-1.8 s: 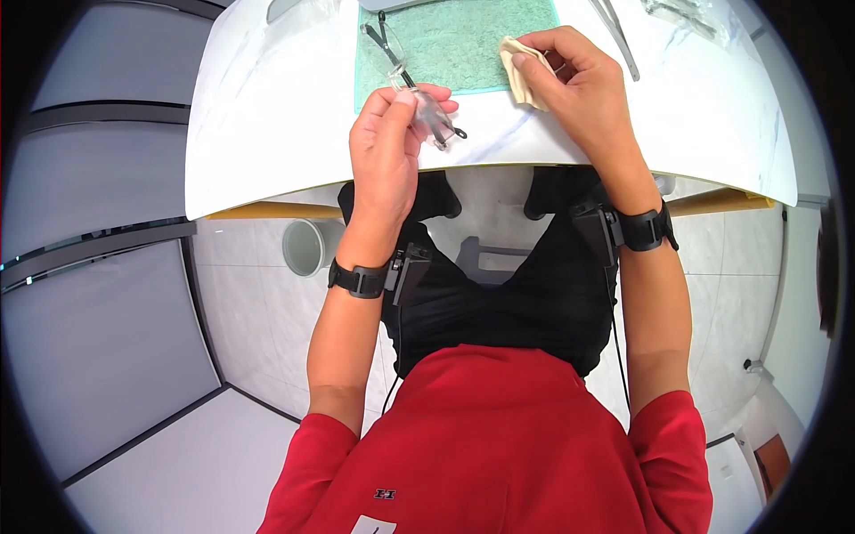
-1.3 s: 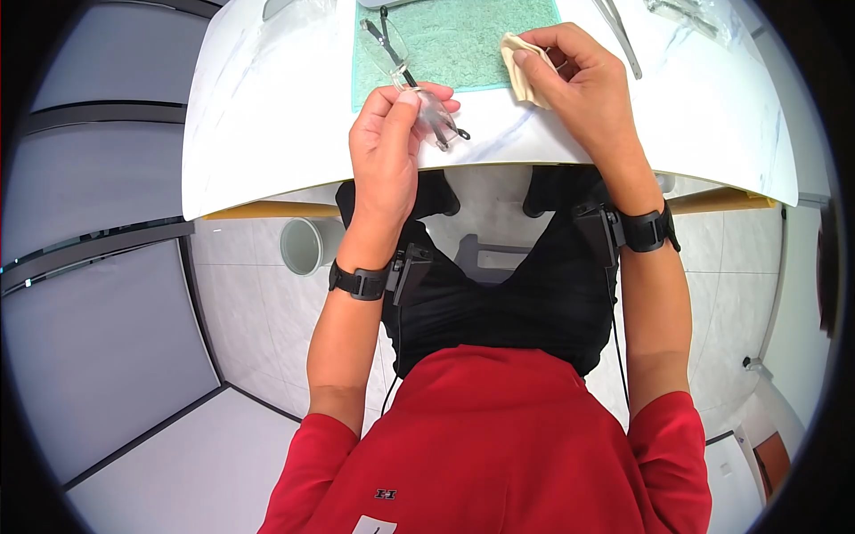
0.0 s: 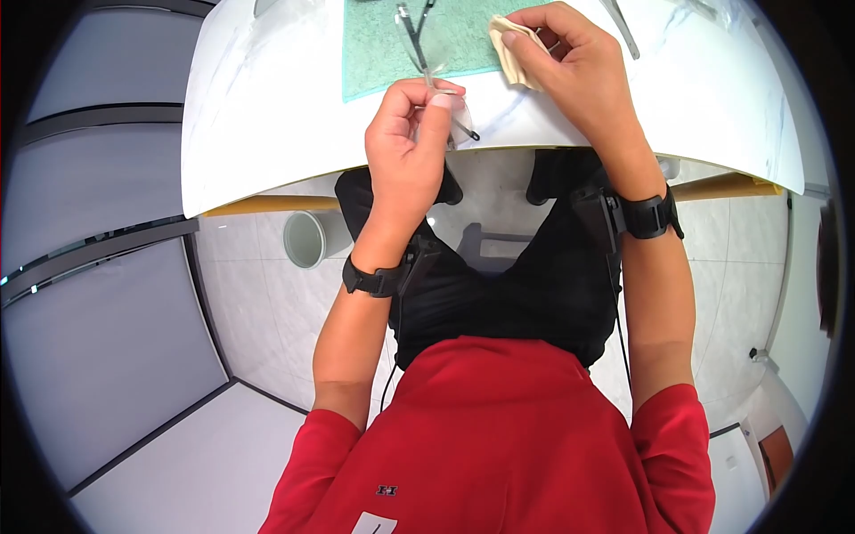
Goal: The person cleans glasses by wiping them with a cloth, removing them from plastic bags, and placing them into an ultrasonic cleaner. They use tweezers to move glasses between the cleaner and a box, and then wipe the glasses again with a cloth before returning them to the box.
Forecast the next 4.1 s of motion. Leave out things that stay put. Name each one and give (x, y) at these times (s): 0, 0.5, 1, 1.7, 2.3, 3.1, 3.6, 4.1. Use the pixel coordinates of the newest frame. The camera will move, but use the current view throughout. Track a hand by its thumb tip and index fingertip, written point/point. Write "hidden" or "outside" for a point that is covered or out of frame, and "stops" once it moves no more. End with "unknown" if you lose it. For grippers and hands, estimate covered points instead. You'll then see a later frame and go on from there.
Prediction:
black-armed eyeglasses: (430, 75) (463, 83) (464, 87) (465, 88) (466, 88) (453, 80) (445, 80) (410, 67)
left hand: (442, 99)/(447, 101) (472, 112)/(462, 116) (469, 111)/(466, 116) (474, 117)/(463, 119) (475, 122)/(460, 122) (461, 118)/(451, 119) (444, 111)/(454, 108) (409, 90)/(432, 91)
right hand: (515, 32)/(521, 31) (512, 34)/(517, 30) (509, 33)/(514, 30) (509, 32)/(515, 31) (510, 35)/(511, 25) (503, 29)/(508, 17) (516, 32)/(518, 22) (524, 35)/(523, 26)

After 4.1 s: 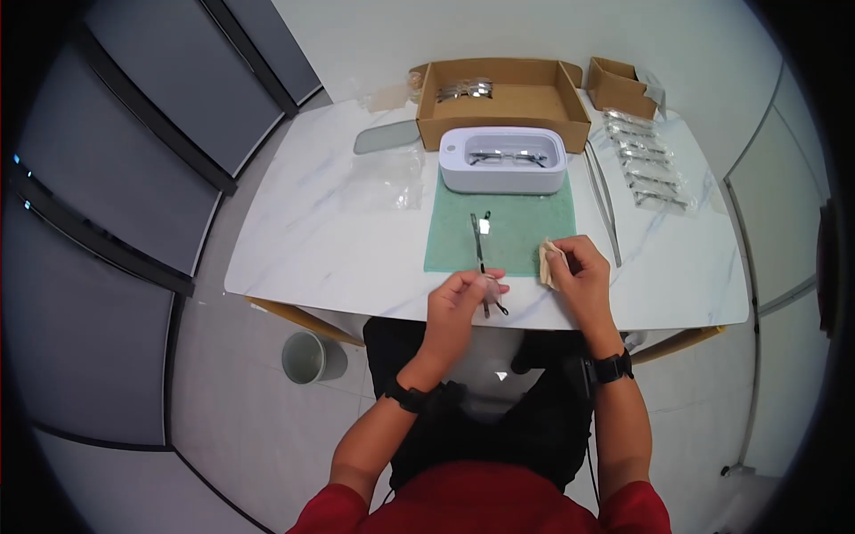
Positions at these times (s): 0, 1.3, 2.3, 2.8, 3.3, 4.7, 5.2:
black-armed eyeglasses: (484, 264) (478, 265) (479, 264) (481, 264) (478, 263) (495, 253) (442, 267)
beige wiping cloth: (548, 263) (546, 241) stops
clear plastic sleeve: (381, 198) (381, 198) (381, 198) (381, 198) (381, 198) (388, 186) (392, 223)
left hand: (480, 280)/(492, 283) (474, 281)/(489, 279) (470, 285)/(493, 284) (471, 277)/(491, 283) (468, 278)/(484, 282) (395, 203)/(388, 208) (399, 251)/(396, 251)
right hand: (552, 254)/(553, 247) (557, 252)/(560, 230) (502, 296)/(485, 297) (499, 290)/(484, 288) (494, 287)/(485, 287) (511, 285)/(511, 279) (471, 291)/(475, 282)

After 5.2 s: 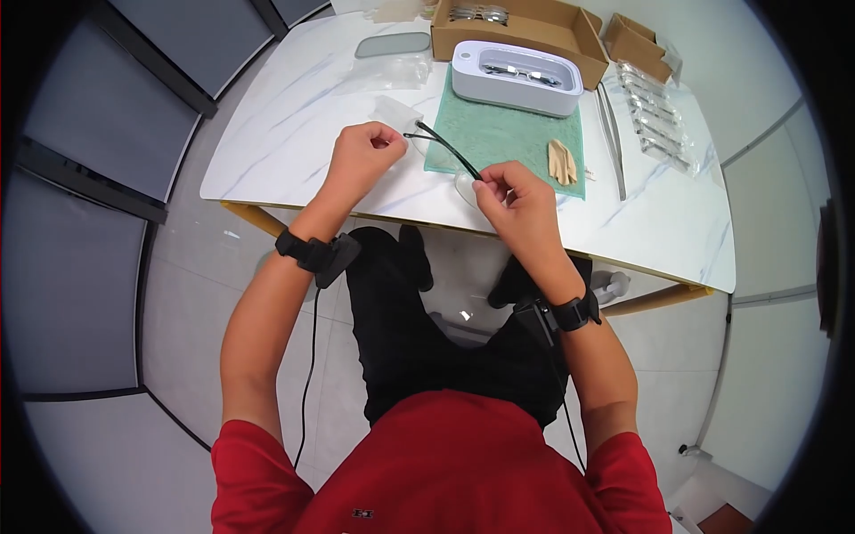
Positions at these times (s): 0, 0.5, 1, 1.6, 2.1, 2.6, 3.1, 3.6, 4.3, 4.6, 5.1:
black-armed eyeglasses: (452, 159) (459, 173) (463, 180) (452, 182) (453, 186) (454, 178) (414, 170) (456, 181) (479, 176) (513, 185) (673, 173)
clear plastic sleeve: (397, 115) (383, 130) (389, 128) (382, 140) (386, 145) (401, 149) (408, 173) (455, 182) (488, 175) (532, 186) (671, 176)
left hand: (402, 144)/(397, 146) (413, 154)/(405, 153) (417, 161)/(413, 163) (425, 167)/(420, 167) (432, 171)/(426, 169) (448, 182)/(442, 180) (471, 196)/(468, 187) (450, 201)/(451, 173) (467, 191)/(460, 180) (504, 202)/(495, 187) (474, 170)/(473, 161)
right hand: (480, 188)/(485, 180) (487, 192)/(491, 185) (492, 200)/(496, 198) (477, 198)/(485, 197) (467, 204)/(467, 182) (463, 194)/(470, 173) (473, 183)/(478, 173) (490, 185)/(493, 176) (545, 156)/(518, 155) (548, 183)/(546, 168) (705, 180)/(702, 177)

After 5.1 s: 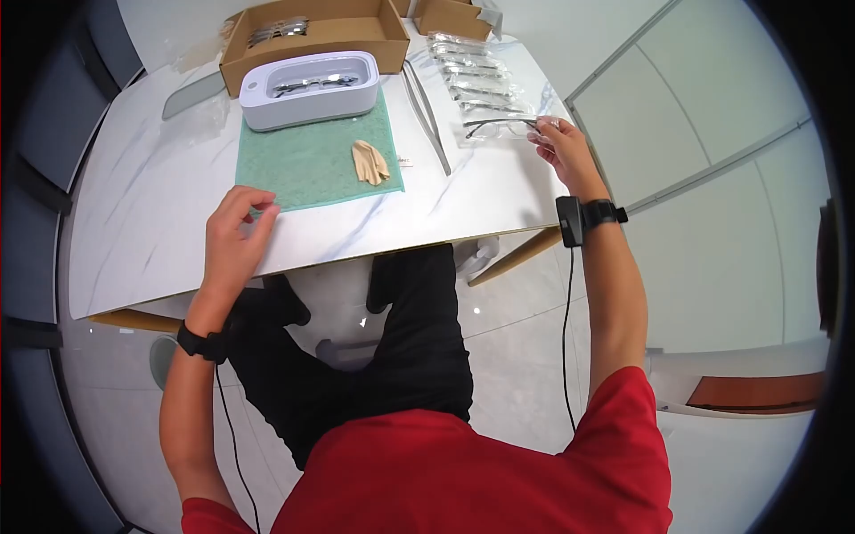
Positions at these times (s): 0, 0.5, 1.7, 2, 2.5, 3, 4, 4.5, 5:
black-armed eyeglasses: (502, 127) (509, 120) (324, 183) (322, 194) (327, 212) (335, 215) (336, 180) (359, 171) (344, 185)
clear plastic sleeve: (500, 131) (510, 124) (354, 165) (351, 175) (356, 198) (355, 211) (350, 175) (324, 181) (315, 193)
left hand: (273, 209)/(270, 200) (256, 212)/(254, 210) (311, 208)/(324, 192) (308, 216)/(319, 202) (307, 232)/(316, 212) (314, 239)/(322, 224) (278, 220)/(287, 208) (250, 212)/(260, 212) (248, 204)/(264, 201)
right hand: (540, 121)/(537, 119) (547, 114)/(543, 113) (363, 129)/(351, 122) (381, 113)/(368, 110) (385, 152)/(369, 151) (376, 188)/(373, 184) (390, 152)/(385, 152) (408, 148)/(400, 149) (394, 168)/(379, 159)

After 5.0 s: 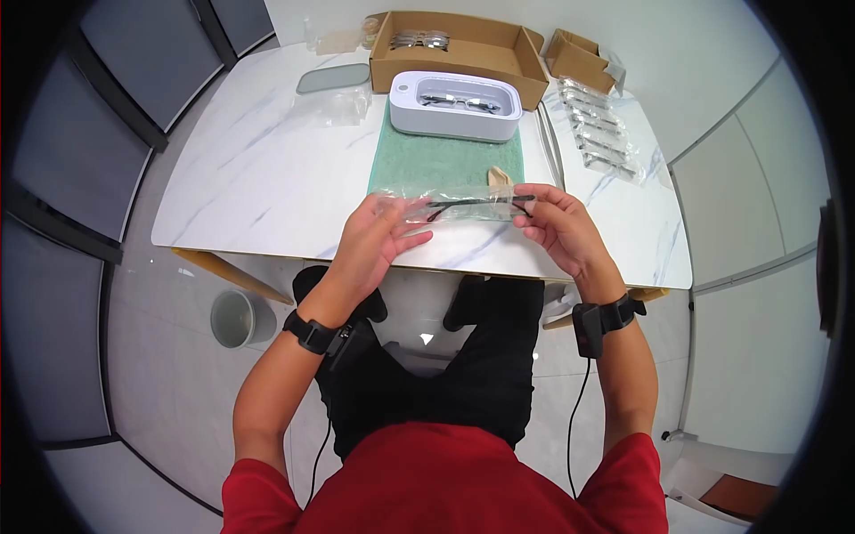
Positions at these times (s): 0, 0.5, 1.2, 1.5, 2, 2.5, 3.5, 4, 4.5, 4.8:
black-armed eyeglasses: (481, 206) (481, 215) (520, 209) (516, 226) (458, 191) (448, 191) (447, 182) (432, 163) (392, 152) (415, 175)
clear plastic sleeve: (445, 204) (445, 210) (338, 151) (323, 150) (315, 146) stops
left hand: (395, 197)/(408, 199) (405, 198)/(411, 199) (300, 148)/(307, 151) (286, 141)/(293, 145) (286, 135)/(261, 131) (297, 168)/(271, 132) (293, 151)/(286, 123) (368, 219)/(370, 212) (404, 153)/(417, 155) (428, 190)/(426, 202)
right hand: (529, 203)/(516, 190) (528, 201)/(518, 203) (564, 202)/(556, 200) (563, 210)/(555, 208) (503, 186)/(500, 176) (484, 203)/(488, 186) (488, 194)/(485, 173) (473, 170)/(475, 150) (440, 191)/(446, 159) (454, 159)/(433, 136)

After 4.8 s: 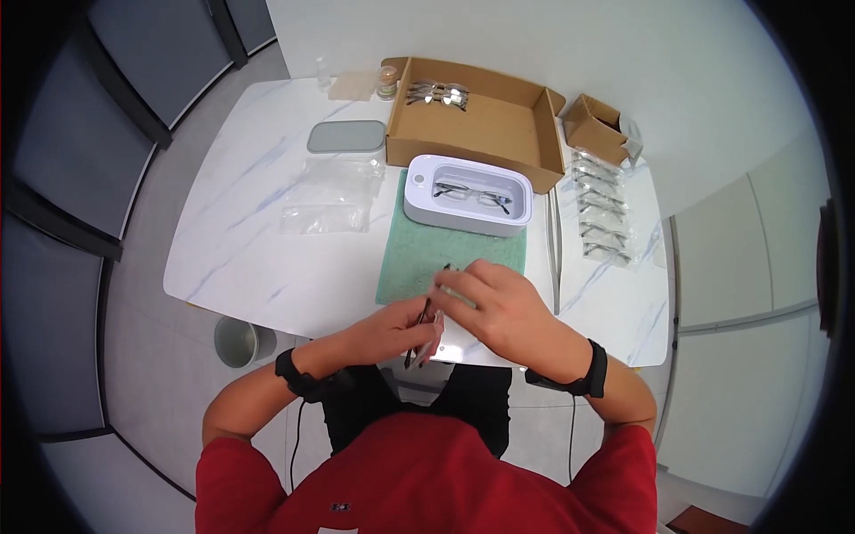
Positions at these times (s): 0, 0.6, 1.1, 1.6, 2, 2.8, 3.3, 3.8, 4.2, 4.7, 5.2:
black-armed eyeglasses: (427, 315) (459, 210) (431, 105) (432, 109) stops
eyeglasses in a clear plastic sleeve: (607, 252) (607, 252) (607, 252) (607, 252) (607, 252) (607, 252) (637, 264) (558, 303) (538, 311) (526, 316) (518, 314)
left hand: (437, 325)/(434, 333) (372, 282)/(375, 260) (348, 319)/(336, 285) (353, 316)/(339, 289) (348, 309)/(339, 286) (356, 341)/(359, 329) (475, 345)/(479, 307) (517, 323)/(512, 288) (493, 314)/(501, 303) (501, 326)/(504, 313) (462, 329)/(463, 321)
right hand: (463, 313)/(448, 294) (495, 198)/(490, 191) (452, 105)/(449, 103) (451, 107)/(447, 104) (559, 98)/(559, 93) (633, 258)/(636, 262) (666, 270)/(667, 274) (631, 309)/(631, 310) (611, 321)/(603, 313) (574, 333)/(575, 326) (580, 311)/(578, 309)

